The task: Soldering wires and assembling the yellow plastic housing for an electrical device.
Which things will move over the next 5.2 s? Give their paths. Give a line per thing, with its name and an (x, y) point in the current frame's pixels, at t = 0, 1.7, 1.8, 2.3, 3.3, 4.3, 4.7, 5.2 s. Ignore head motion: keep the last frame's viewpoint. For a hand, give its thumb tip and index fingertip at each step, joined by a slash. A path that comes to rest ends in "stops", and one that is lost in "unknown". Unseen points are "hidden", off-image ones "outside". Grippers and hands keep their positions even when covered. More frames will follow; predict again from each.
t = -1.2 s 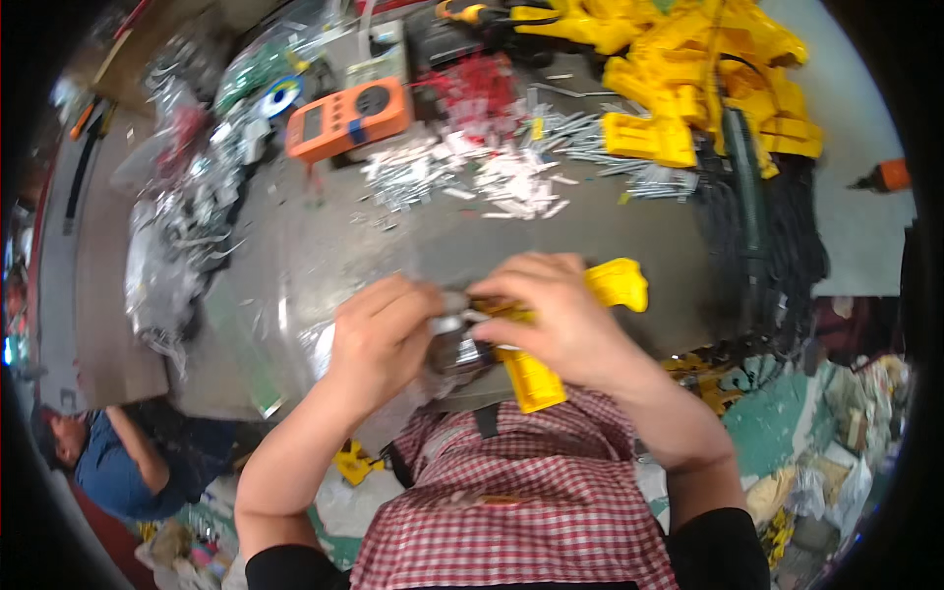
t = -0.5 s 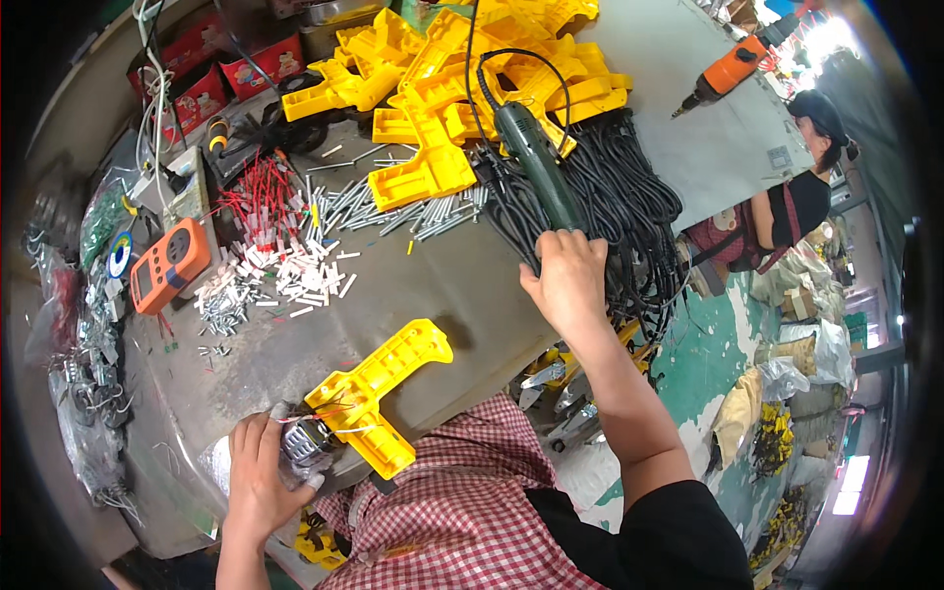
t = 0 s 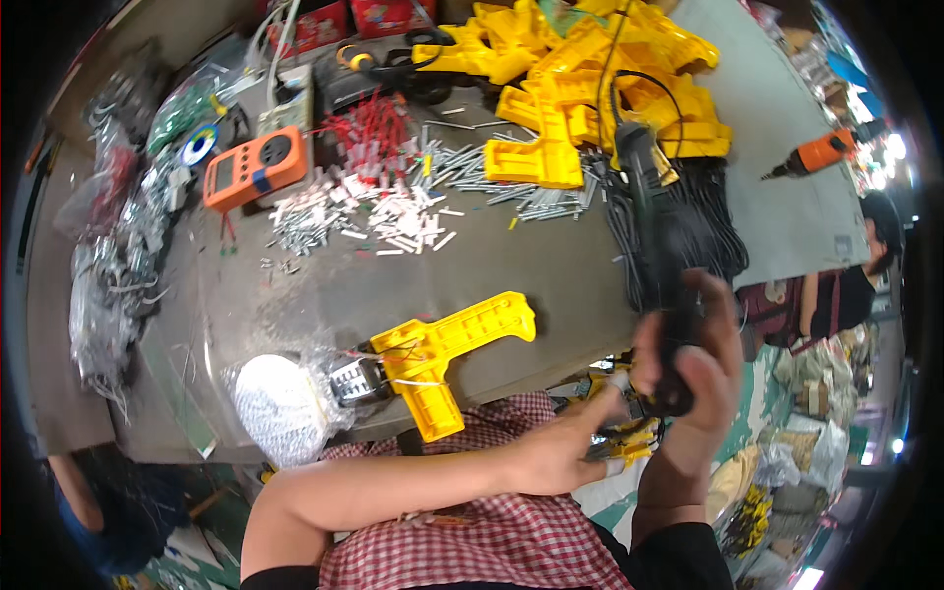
bundled black power cord: (676, 327) (618, 230) (617, 229) (616, 228) hidden (615, 236) (610, 240) (613, 252)
small white insulating sleeve: hidden hidden hidden hidden (360, 290) hidden hidden (378, 368)
left hand: (608, 459)/(617, 382) (374, 286)/(371, 261) (375, 286)/(373, 263) (378, 310)/(384, 288) (374, 301)/(364, 281) (397, 308)/(397, 295) (360, 304)/(379, 281) (409, 421)/(419, 396)
right hand: (693, 355)/(684, 273) (435, 278)/(435, 274) (435, 280)/(433, 276) (416, 293)/(436, 284) unknown

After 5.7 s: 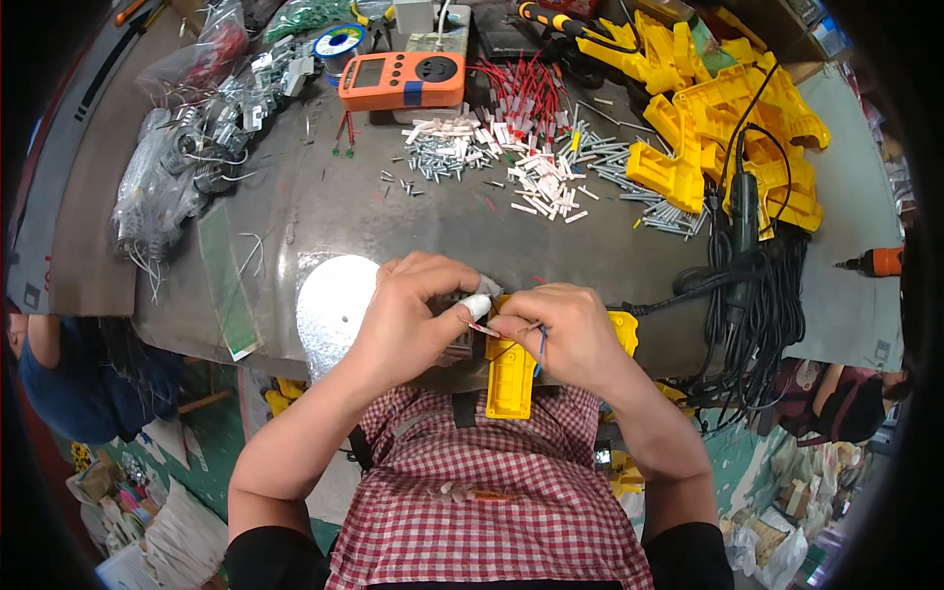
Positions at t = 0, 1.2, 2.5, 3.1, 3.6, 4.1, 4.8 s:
yellow housing with bubble-wrapped round heating plate: (503, 350) (513, 334) (508, 339) (515, 332) stops
bundled black power cord: (723, 277) (711, 274) (700, 273) (694, 271) (718, 276) (729, 280) (729, 284)
left hand: (467, 311)/(472, 290) (481, 319)/(483, 264) (491, 317)/(475, 272) (488, 315)/(467, 257) (500, 303)/(518, 273) (380, 197)/(422, 159) (492, 298)/(518, 274)
right hand: (494, 330)/(509, 325) (528, 291)/(530, 282) (514, 305)/(519, 289) (510, 318)/(515, 310) (530, 295)/(520, 273) (558, 282)/(552, 267) (529, 309)/(525, 305)

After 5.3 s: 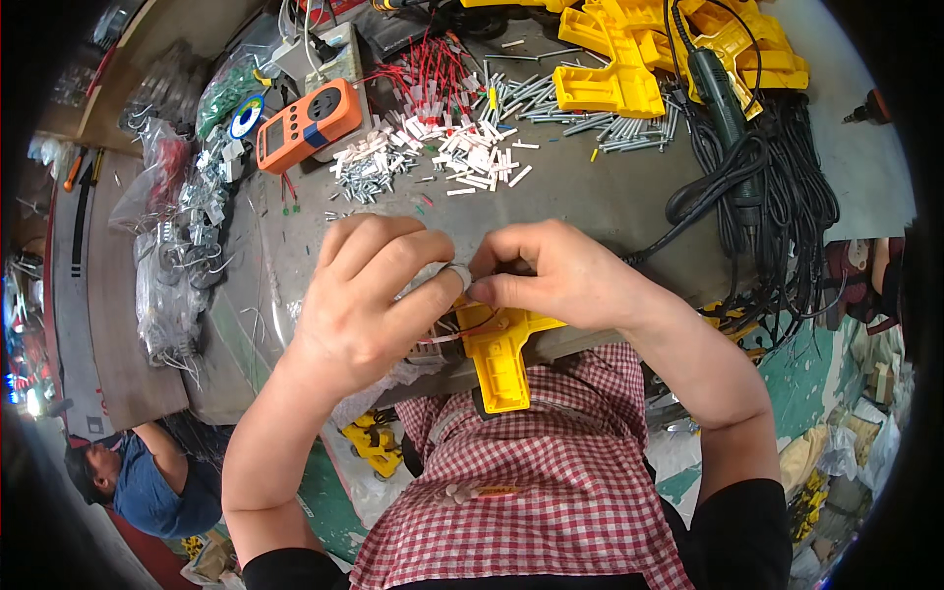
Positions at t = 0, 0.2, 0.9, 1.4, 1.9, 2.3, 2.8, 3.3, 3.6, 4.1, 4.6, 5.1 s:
small white insulating sleeve: hidden hidden hidden hidden hidden (434, 237) (439, 253) (475, 261) hidden hidden hidden hidden
metal thermostat switch with long rod: hidden hidden hidden hidden hidden hidden hidden hidden hidden (225, 162) (161, 181) (167, 200)
left hand: (427, 302)/(437, 285) (446, 281)/(448, 265) (438, 266)/(430, 253) (444, 284)/(444, 278) (440, 176)/(451, 153) (432, 246)/(430, 229) (438, 266)/(438, 241) (449, 272)/(461, 240) (440, 271)/(449, 252) (223, 192)/(222, 176) (166, 181)/(166, 171) (173, 254)/(171, 219)
right hand: (479, 300)/(471, 293) (483, 292)/(488, 276) (484, 289)/(489, 271) (480, 297)/(491, 283) (476, 283)/(492, 270) (473, 270)/(486, 260) (468, 275)/(482, 260) (497, 286)/(512, 274) (489, 284)/(502, 273) (509, 268)/(498, 245) (398, 182)/(399, 171) (206, 200)/(181, 203)

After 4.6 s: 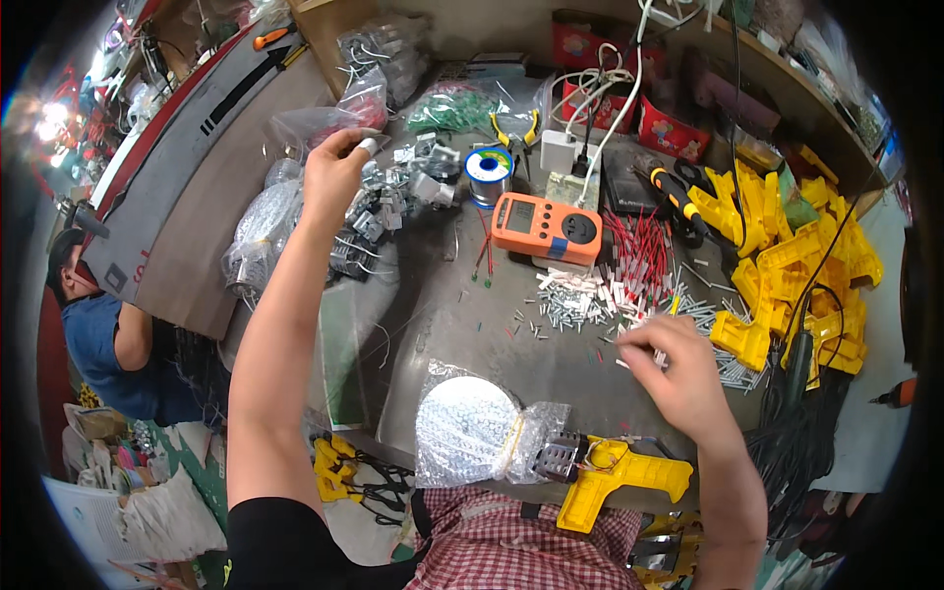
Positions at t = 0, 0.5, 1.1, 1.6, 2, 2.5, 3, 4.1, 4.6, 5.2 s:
yellow housing with bubble-wrapped round heating plate: (597, 465) (597, 465) (597, 465) (597, 459) (591, 457) (593, 457) (585, 440) stops
metal thermostat switch with long rod: (369, 145) (417, 200) (583, 408) (655, 505) hidden hidden hidden (608, 509) (591, 490) (585, 491)
left hand: (375, 150)/(378, 139) (377, 245)/(404, 215) (512, 502)/(535, 464) (527, 482)/(565, 423) (519, 474)/(558, 426) (518, 472)/(550, 416) (519, 456)/(560, 408) (545, 502)/(583, 480) (553, 493)/(580, 479) (396, 389)/(393, 356)
right hand: (624, 353)/(626, 344) (483, 251)/(449, 224) (643, 543)/(638, 523) (650, 529)/(657, 504) (625, 523)/(633, 494) (600, 508)/(603, 484) (587, 482)/(588, 454) (603, 528)/(617, 489) (593, 500)/(605, 476) (461, 536)/(461, 472)

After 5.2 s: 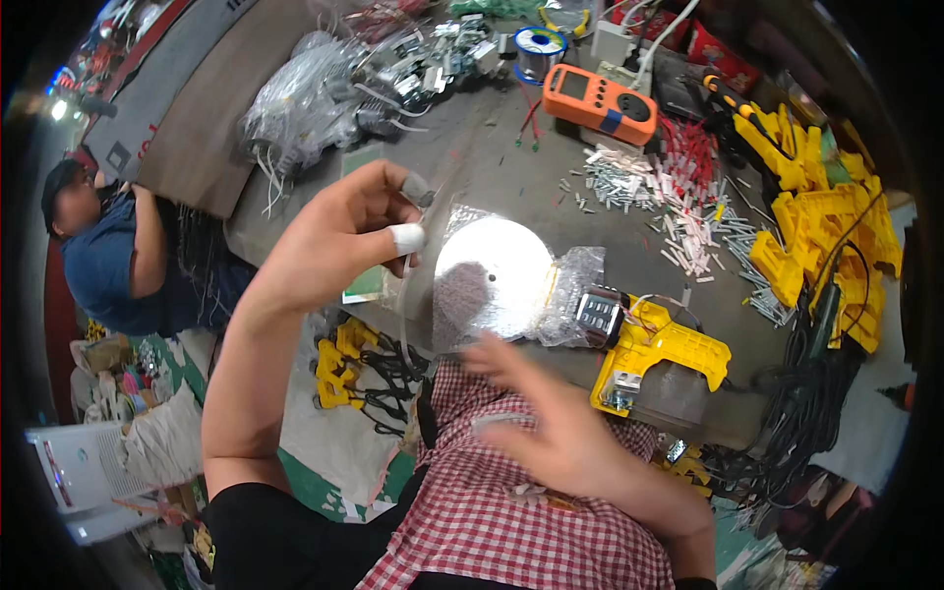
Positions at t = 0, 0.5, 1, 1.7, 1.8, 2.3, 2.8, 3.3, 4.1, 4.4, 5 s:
strand of solder wire: (409, 273) (462, 158) (620, 292) (542, 152) (542, 152) (541, 153) (544, 155) (547, 155) (552, 165) stops
black and yellow soldering iron: (733, 103) (733, 103) (733, 103) (799, 241) (787, 242) (770, 233) (768, 225) (768, 229) (741, 227) stops
left hand: (420, 233)/(420, 198) (487, 147)/(504, 122) (560, 304)/(616, 273) (618, 255)/(623, 235) (622, 255)/(627, 235) (619, 251)/(626, 234) (618, 254)/(628, 234) (614, 255)/(625, 238) (586, 270)/(621, 257) stops
right hand: (478, 428)/(486, 344) (493, 410)/(503, 333) (670, 307)/(671, 304) (842, 204)/(820, 209) (827, 208)/(807, 217) (806, 199)/(790, 210) (806, 187)/(786, 208) (800, 191)/(784, 200) (769, 172)/(757, 196) stops

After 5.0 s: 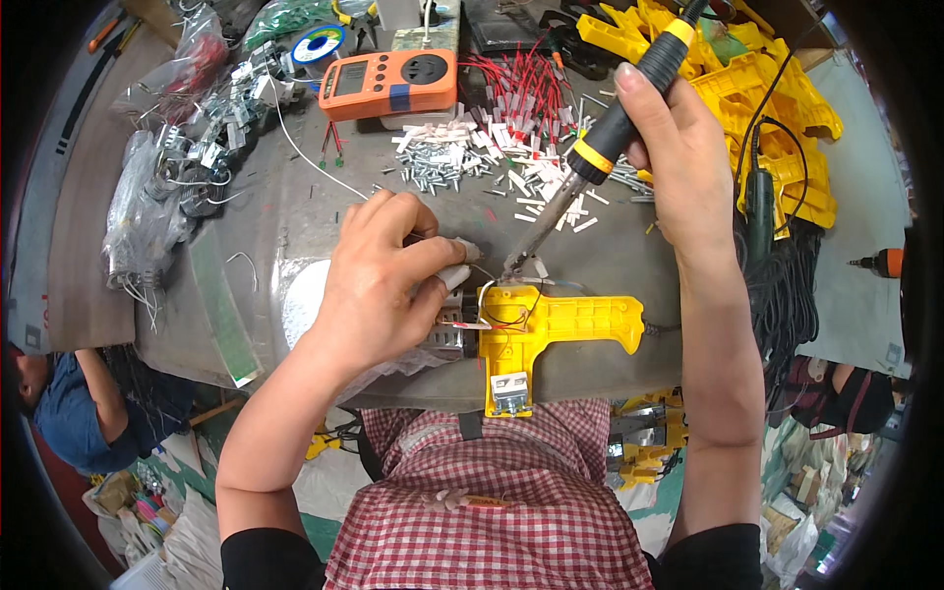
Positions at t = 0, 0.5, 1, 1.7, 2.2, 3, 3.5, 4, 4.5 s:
strand of solder wire: (345, 186) (277, 231) (291, 238) (279, 218) (316, 259) (334, 260) (281, 167) stops
black and yellow soldering iron: (594, 156) (614, 163) (553, 167) (563, 161) (641, 248) (636, 302) (638, 301) (631, 300) (652, 312)
left hand: (423, 281)/(451, 254) (387, 334)/(388, 310) (385, 330)/(391, 300) (401, 321)/(406, 295) (429, 383)/(434, 364) (452, 383)/(458, 368) (447, 337)/(472, 319) (477, 358)/(481, 340) (482, 365)/(483, 345)
right hand: (613, 68)/(614, 106) (652, 74)/(627, 101) (585, 75)/(577, 117) (592, 71)/(581, 110) (695, 188)/(667, 204) (695, 256)/(674, 253) (697, 258)/(675, 258) (691, 258)/(671, 255) (711, 269)/(691, 264)

